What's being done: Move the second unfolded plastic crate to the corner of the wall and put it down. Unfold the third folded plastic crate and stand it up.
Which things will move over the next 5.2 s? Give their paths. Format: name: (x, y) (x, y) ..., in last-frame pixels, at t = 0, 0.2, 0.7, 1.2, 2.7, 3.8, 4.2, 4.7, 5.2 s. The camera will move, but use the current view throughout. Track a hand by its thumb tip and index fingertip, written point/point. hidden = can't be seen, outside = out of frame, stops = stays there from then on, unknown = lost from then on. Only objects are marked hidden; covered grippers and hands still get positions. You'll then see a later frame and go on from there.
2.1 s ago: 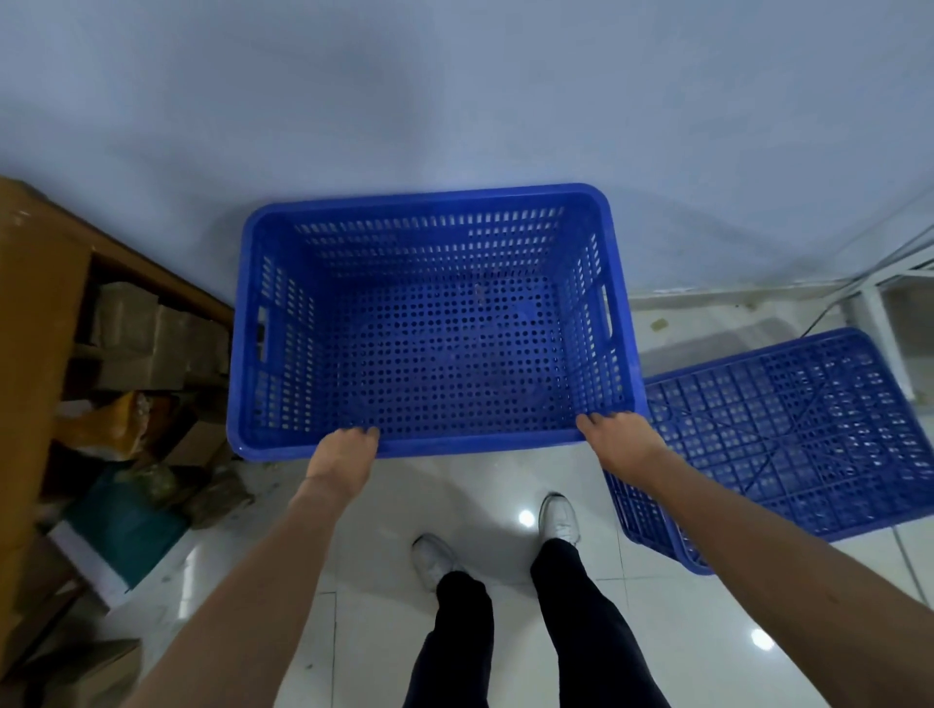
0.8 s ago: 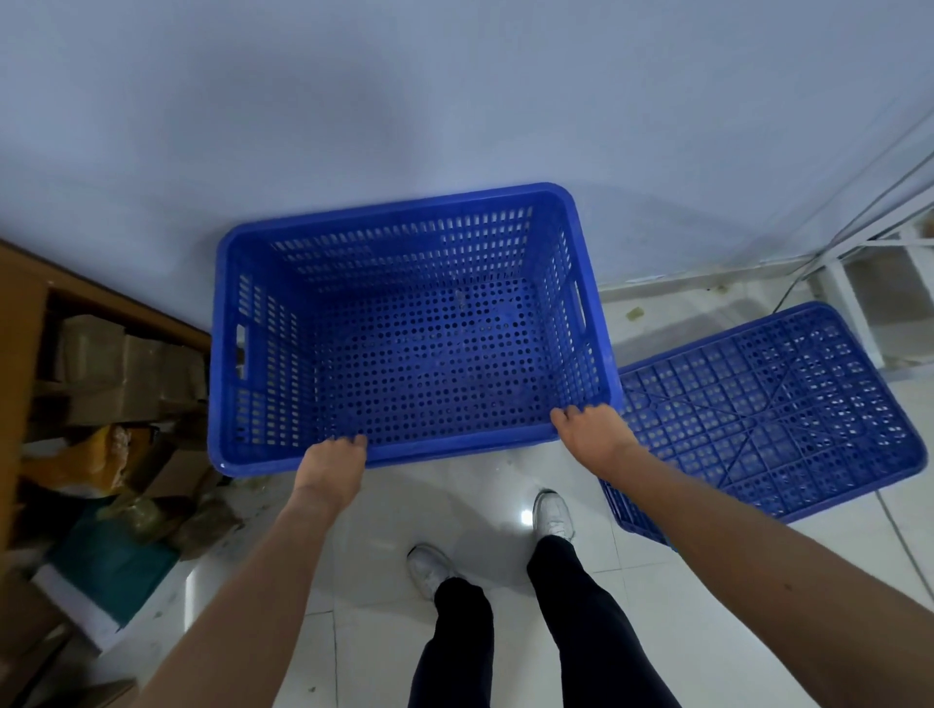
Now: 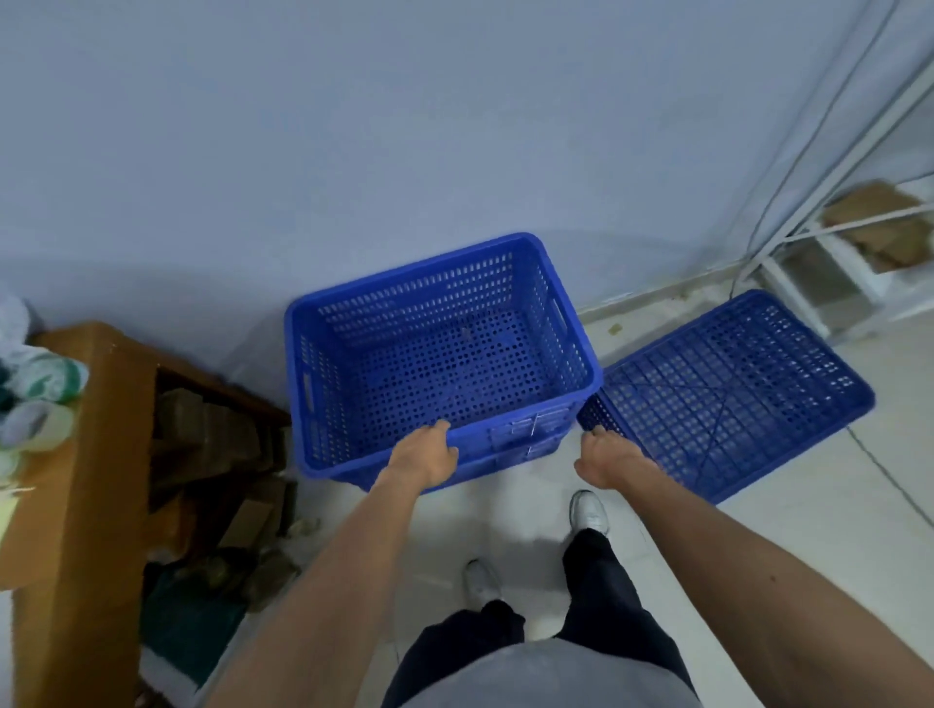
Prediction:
blue perforated plastic crate: (727, 397) (727, 397) (727, 397) (727, 397) (735, 410) (864, 585) (884, 613) (887, 572) (890, 527)
left hand: (453, 445)/(444, 422) (488, 436)/(479, 411) (641, 425)/(630, 414) (720, 403)/(704, 388) (666, 363)/(663, 360) (774, 505)/(766, 492) (795, 542)/(781, 502) (802, 528)/(789, 510) (864, 543)/(851, 534)
right hand: (585, 457)/(589, 440) (627, 486)/(634, 472) (804, 558)/(813, 549) (885, 566)/(884, 566) (781, 483)/(790, 489) (917, 703)/outside outside outside (880, 536)/(875, 542)

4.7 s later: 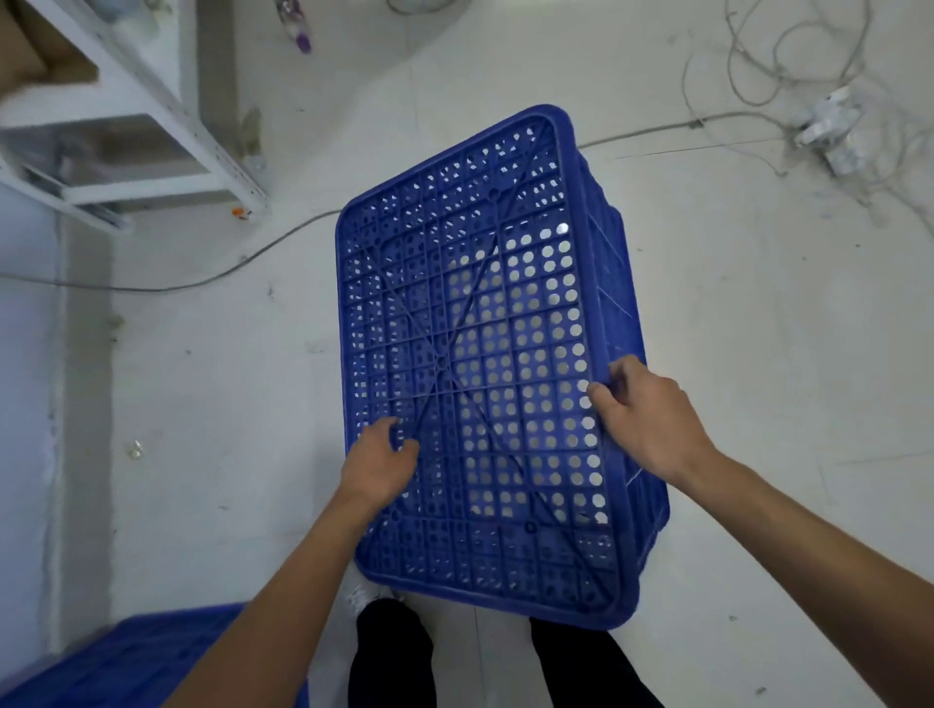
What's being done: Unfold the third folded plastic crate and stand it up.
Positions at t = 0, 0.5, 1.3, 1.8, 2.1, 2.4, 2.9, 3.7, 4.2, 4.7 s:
blue perforated plastic crate: (493, 365) (410, 380) (345, 387) (341, 385) (406, 385) (466, 371) (455, 370) (361, 376) (368, 393) (368, 390)
left hand: (418, 437)/(399, 421) (423, 454)/(412, 447) (253, 473)/(216, 460) (245, 471)/(232, 472) (322, 477)/(293, 467) (383, 467)/(354, 450) (346, 440)/(326, 439) (287, 377)/(298, 382) (233, 446)/(259, 447) (232, 438)/(249, 431)
right hand: (591, 381)/(607, 388) (425, 394)/(434, 407) (474, 385)/(520, 371) (462, 402)/(466, 416) (537, 388)/(529, 411) (607, 378)/(589, 420) (545, 393)/(551, 442) (300, 413)/(320, 419) (462, 376)/(475, 384) (485, 350)/(503, 340)

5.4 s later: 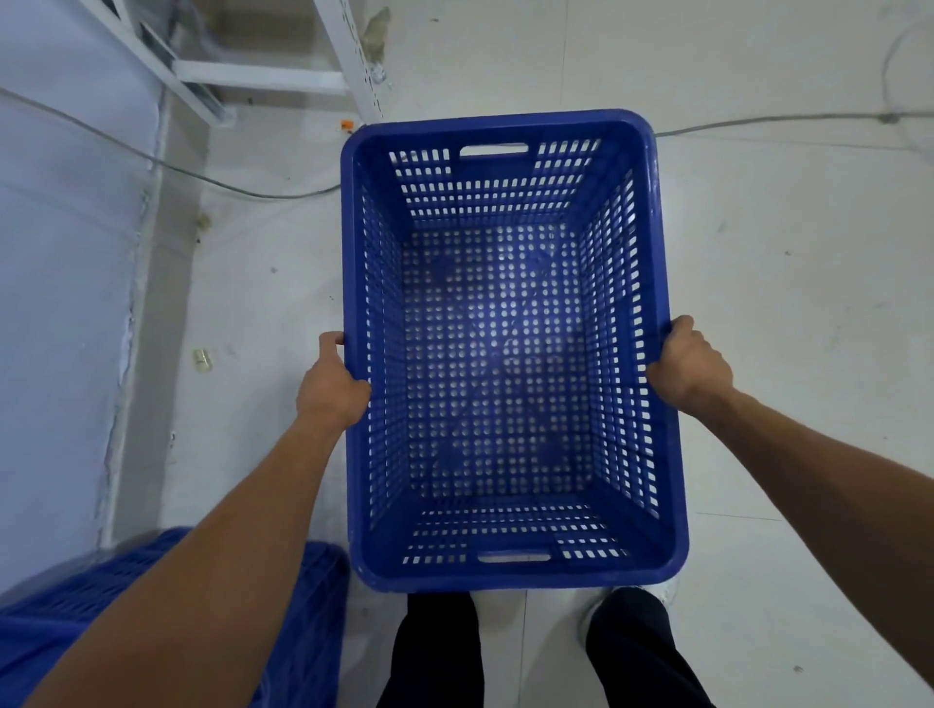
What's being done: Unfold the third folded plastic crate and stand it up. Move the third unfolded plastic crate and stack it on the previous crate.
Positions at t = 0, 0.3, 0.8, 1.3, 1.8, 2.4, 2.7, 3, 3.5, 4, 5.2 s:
blue perforated plastic crate: (511, 353) (525, 370) (627, 450) hidden hidden hidden hidden hidden hidden hidden hidden
left hand: (372, 378)/(347, 341) (372, 372)/(350, 343) (292, 402)/(257, 360) unknown
right hand: (651, 362)/(673, 340) (667, 369)/(693, 347) (916, 391)/outside unknown

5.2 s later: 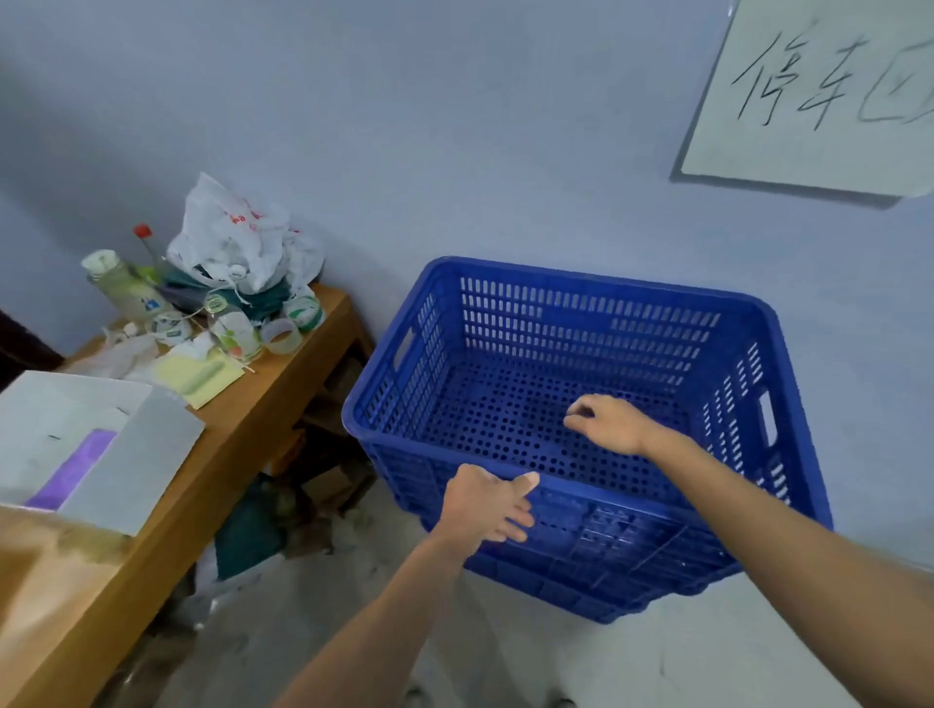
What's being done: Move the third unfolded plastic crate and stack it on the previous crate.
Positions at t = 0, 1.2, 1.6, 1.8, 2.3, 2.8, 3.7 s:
blue perforated plastic crate: (584, 416) (563, 400) (566, 398) (562, 400) (558, 402) (562, 401) (575, 419)
left hand: (543, 471)/(531, 506) (450, 442)/(430, 428) (452, 440)/(433, 430) (453, 442)/(434, 430) (452, 442)/(436, 432) (452, 444)/(433, 436) (475, 501)/(472, 422)
right hand: (563, 419)/(565, 420) (640, 521)/(639, 495) (639, 521)/(633, 495) (635, 515)/(633, 493) (638, 497)/(670, 496) (641, 495)/(677, 492) (648, 516)/(678, 496)

